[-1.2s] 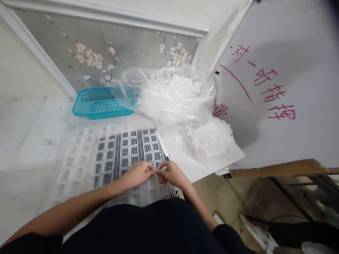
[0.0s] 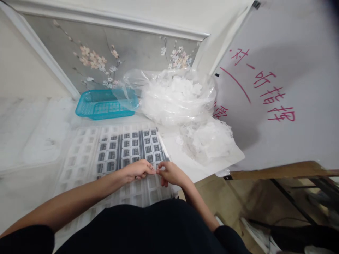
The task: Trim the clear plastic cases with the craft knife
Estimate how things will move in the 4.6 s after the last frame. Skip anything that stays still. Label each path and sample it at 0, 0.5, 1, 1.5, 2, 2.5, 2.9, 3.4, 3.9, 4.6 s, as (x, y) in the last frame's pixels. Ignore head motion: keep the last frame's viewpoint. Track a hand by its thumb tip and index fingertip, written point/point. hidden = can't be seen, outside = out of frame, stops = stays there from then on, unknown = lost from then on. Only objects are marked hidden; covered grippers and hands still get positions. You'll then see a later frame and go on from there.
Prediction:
small craft knife: (160, 169) (161, 169) (164, 173) (168, 177) (164, 181) (165, 185) (166, 189) (167, 194) (165, 193) (167, 196)
left hand: (156, 172)/(150, 172) (149, 157)/(140, 160) (155, 180)/(150, 182) (159, 182)/(154, 188) (159, 183)/(155, 186) (158, 183)/(155, 187) (159, 188)/(154, 192) (162, 200)/(157, 203) (161, 193)/(152, 194) (157, 205)/(155, 204)
right hand: (158, 171)/(158, 172) (158, 172)/(158, 173) (179, 153)/(182, 159) (163, 178)/(166, 187) (161, 182)/(162, 184) (180, 165)/(182, 172) (180, 175)/(181, 188) (163, 200)/(166, 202) (165, 198)/(165, 199) (166, 200)/(170, 202)

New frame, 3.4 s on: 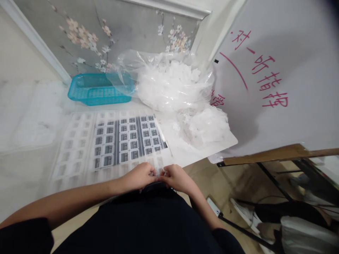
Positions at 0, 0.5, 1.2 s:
left hand: (159, 178)/(155, 181) (158, 171)/(150, 172) (154, 183)/(153, 182)

